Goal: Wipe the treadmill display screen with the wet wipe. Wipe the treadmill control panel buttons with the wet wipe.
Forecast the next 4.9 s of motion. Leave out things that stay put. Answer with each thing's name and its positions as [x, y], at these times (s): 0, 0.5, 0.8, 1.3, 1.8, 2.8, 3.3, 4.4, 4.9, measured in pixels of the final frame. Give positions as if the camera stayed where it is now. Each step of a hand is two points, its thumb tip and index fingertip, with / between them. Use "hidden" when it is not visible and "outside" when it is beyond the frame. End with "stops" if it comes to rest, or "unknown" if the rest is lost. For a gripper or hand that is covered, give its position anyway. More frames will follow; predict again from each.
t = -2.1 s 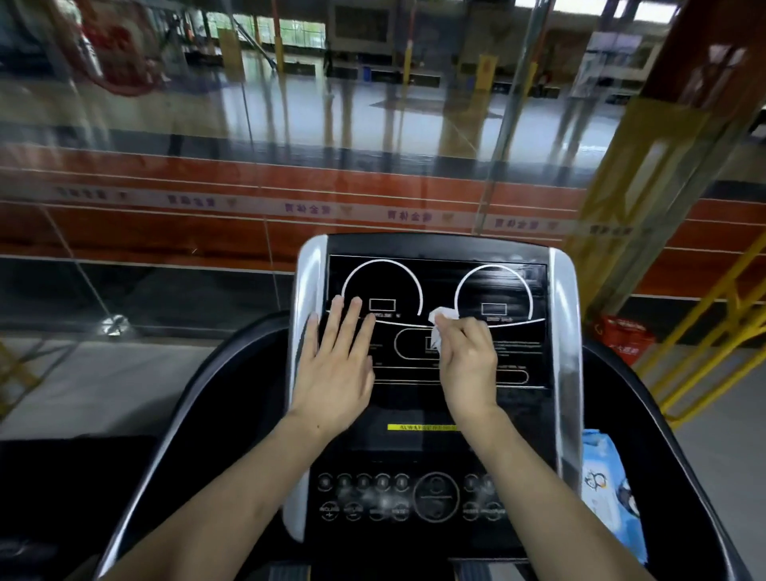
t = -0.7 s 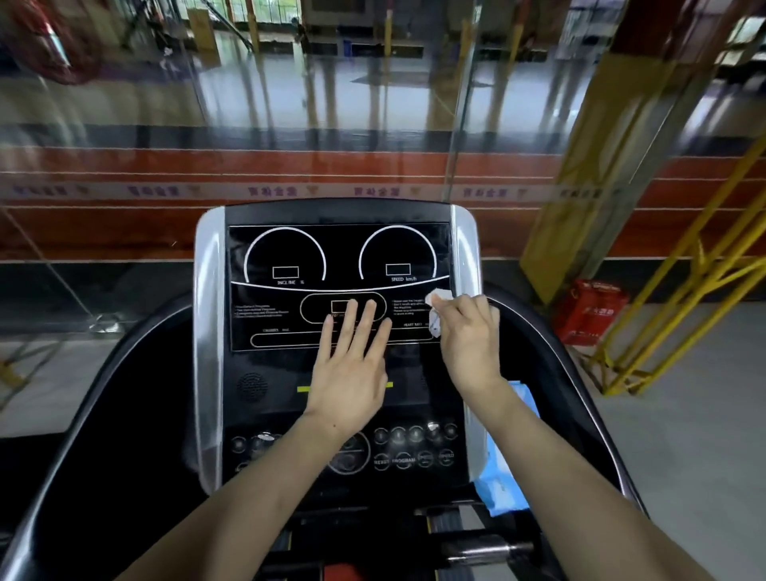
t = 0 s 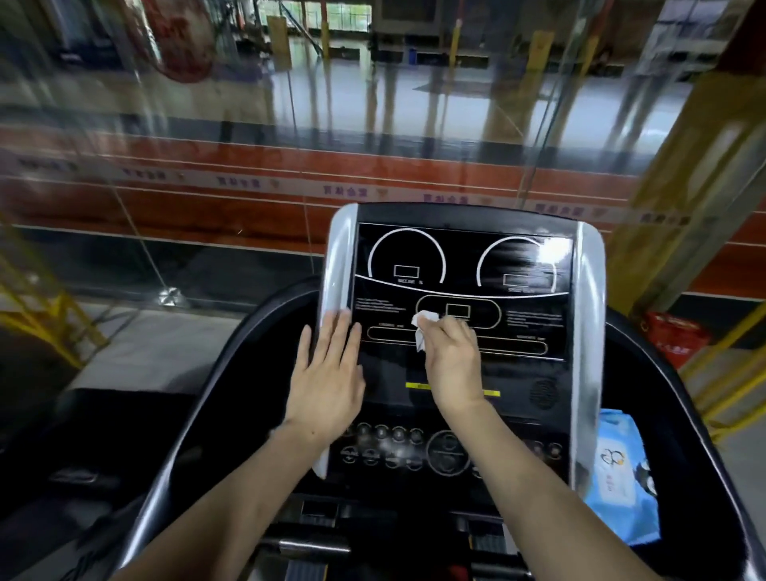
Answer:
white wet wipe: [424, 325] [357, 333] [429, 340] [548, 349] [570, 422] [547, 458] [535, 441] [498, 464] [484, 475]
left hand: [356, 365]/[349, 322] [329, 375]/[325, 330] [380, 380]/[377, 337] [486, 397]/[476, 355] [479, 439]/[467, 396] [491, 493]/[486, 441] [482, 471]/[473, 418] [461, 466]/[458, 416] [435, 463]/[430, 412]
right hand: [434, 341]/[423, 322] [366, 340]/[355, 328] [444, 356]/[427, 337] [571, 375]/[551, 345] [577, 430]/[567, 418] [566, 486]/[551, 462] [555, 464]/[539, 446] [519, 485]/[502, 467] [506, 490]/[488, 476]

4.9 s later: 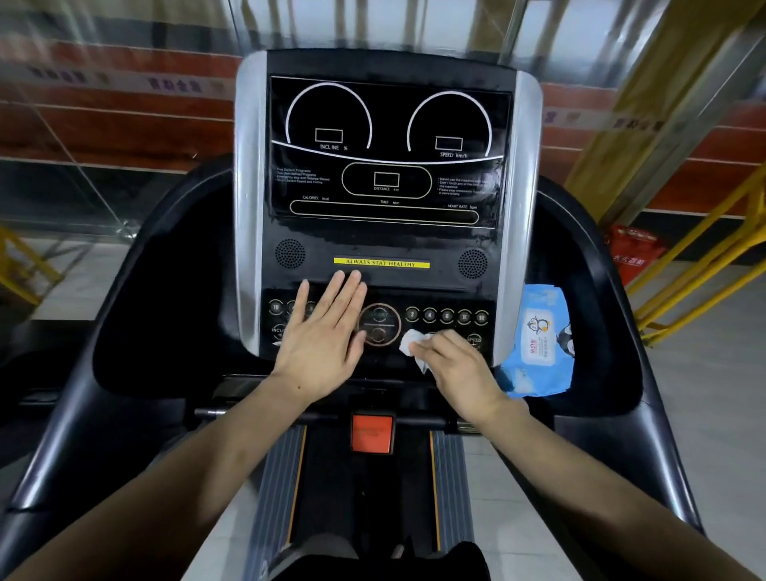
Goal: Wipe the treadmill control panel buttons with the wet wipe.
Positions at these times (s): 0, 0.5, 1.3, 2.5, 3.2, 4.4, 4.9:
white wet wipe: [414, 344] [400, 344] [363, 330] [329, 331] [316, 308] [268, 317] [291, 327]
left hand: [361, 329]/[357, 283] [340, 330]/[339, 283] [301, 327]/[305, 283] [262, 331]/[259, 282] [251, 338]/[245, 287] [225, 331]/[228, 280] [230, 332]/[232, 280]
right hand: [434, 356]/[417, 344] [414, 353]/[402, 345] [377, 343]/[364, 330] [351, 346]/[328, 332] [334, 324]/[313, 309] [288, 330]/[271, 317] [306, 340]/[288, 330]

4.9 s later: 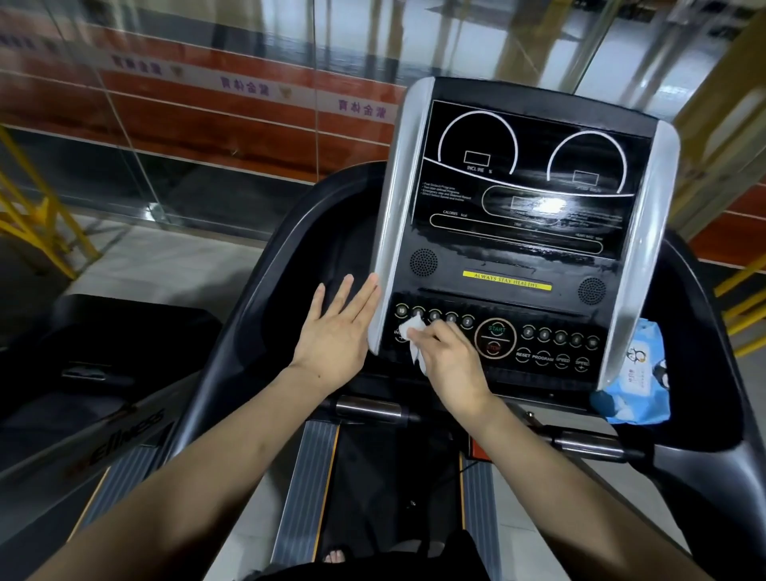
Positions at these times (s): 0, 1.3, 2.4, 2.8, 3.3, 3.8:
white wet wipe: [413, 331] [465, 337] [451, 336] [439, 331] [439, 339] [444, 339]
left hand: [361, 329]/[373, 281] [436, 322]/[439, 311] [420, 321]/[414, 307] [417, 327]/[411, 302] [420, 321]/[408, 297] [420, 314]/[410, 289]
right hand: [426, 345]/[411, 334] [497, 335]/[496, 328] [482, 329]/[492, 315] [485, 336]/[470, 313] [454, 365]/[447, 337] [449, 338]/[448, 322]

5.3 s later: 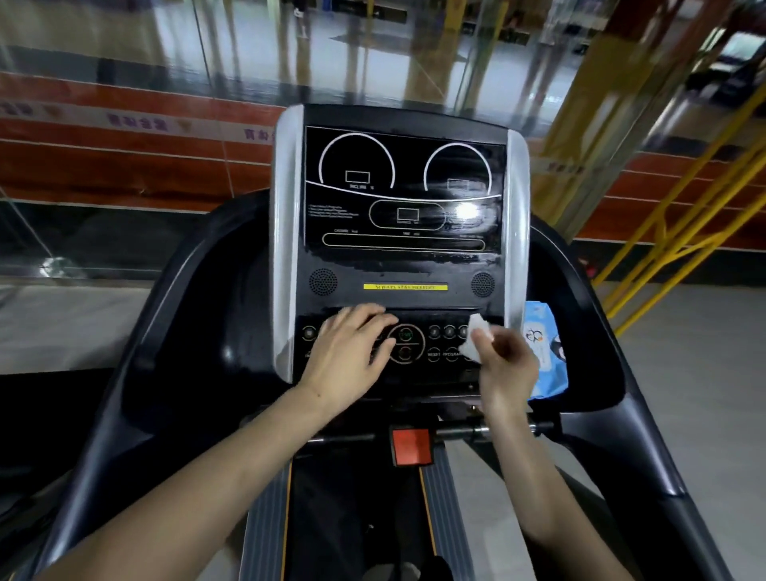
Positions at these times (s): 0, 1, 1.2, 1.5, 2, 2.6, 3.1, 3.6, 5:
white wet wipe: [475, 337] [490, 324] [447, 324] [445, 327] [463, 327] [477, 338] [454, 366] [466, 359] [389, 322]
left hand: [388, 339]/[391, 319] [403, 340]/[405, 304] [401, 340]/[402, 303] [398, 339]/[401, 303] [401, 345]/[399, 302] [397, 348]/[398, 304] [398, 347]/[399, 304] [385, 349]/[390, 303] [330, 353]/[331, 306]
right hand: [478, 330]/[480, 334] [467, 342]/[491, 320] [431, 355]/[445, 323] [427, 357]/[441, 325] [448, 358]/[460, 327] [454, 367]/[468, 338] [449, 397]/[451, 362] [466, 387]/[461, 358] [374, 353]/[383, 321]

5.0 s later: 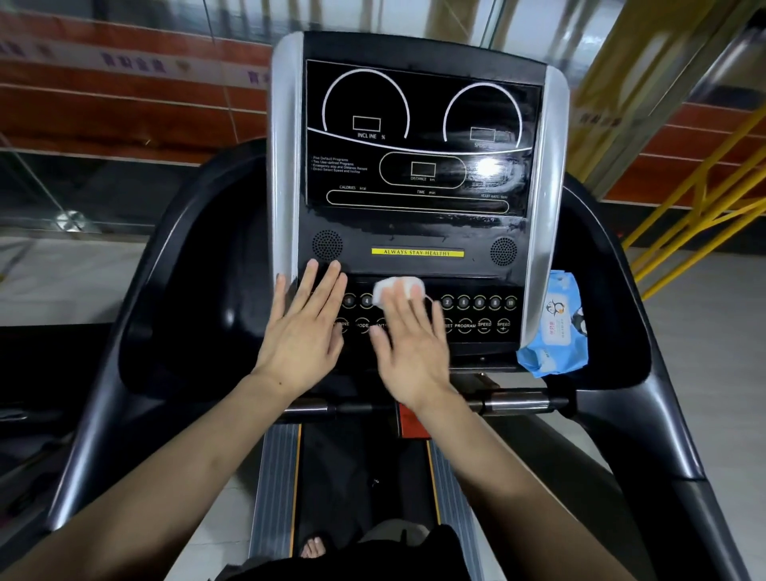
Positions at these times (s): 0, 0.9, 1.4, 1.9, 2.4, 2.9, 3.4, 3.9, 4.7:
white wet wipe: [399, 291] [372, 298] [369, 298] [354, 298] [314, 330] [352, 331] [363, 334] [341, 345] [373, 343]
left hand: [335, 321]/[336, 272] [307, 328]/[299, 279] [287, 333]/[277, 283] [277, 334]/[273, 288] [277, 342]/[273, 290] [268, 351]/[270, 297] [270, 359]/[273, 305] [263, 361]/[272, 303] [283, 363]/[290, 306]
right hand: [381, 323]/[393, 290] [360, 334]/[368, 298] [362, 338]/[366, 300] [370, 339]/[356, 299] [330, 372]/[312, 335] [370, 366]/[353, 331] [381, 369]/[362, 335] [360, 380]/[340, 348] [392, 374]/[373, 344]

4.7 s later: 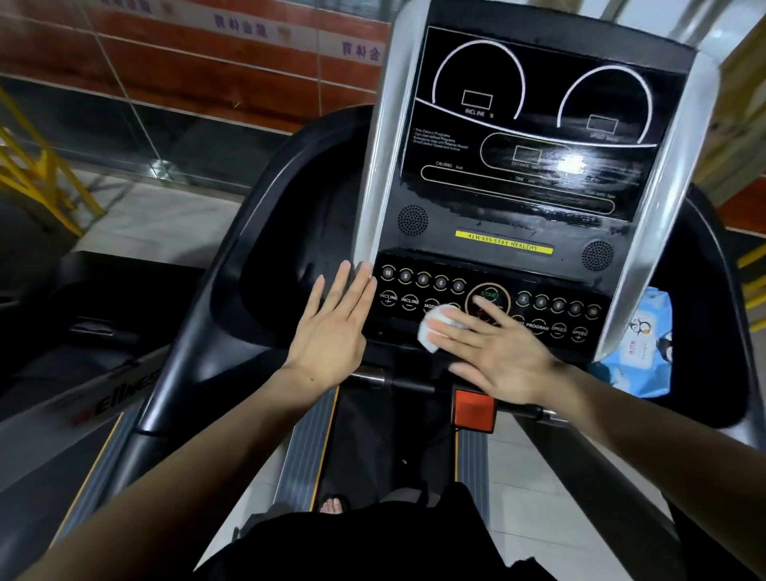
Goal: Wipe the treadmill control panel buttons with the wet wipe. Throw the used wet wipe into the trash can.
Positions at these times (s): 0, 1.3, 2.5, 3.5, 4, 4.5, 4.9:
white wet wipe: [439, 326] [424, 284] [499, 335] [477, 365] outside hidden hidden
left hand: [350, 328]/[367, 274] [359, 325]/[370, 274] [408, 344]/[425, 297] [391, 445]/[386, 387] outside unknown
right hand: [454, 360]/[438, 327] [425, 323]/[421, 284] [501, 370]/[495, 335] [490, 375]/[485, 369] outside unknown

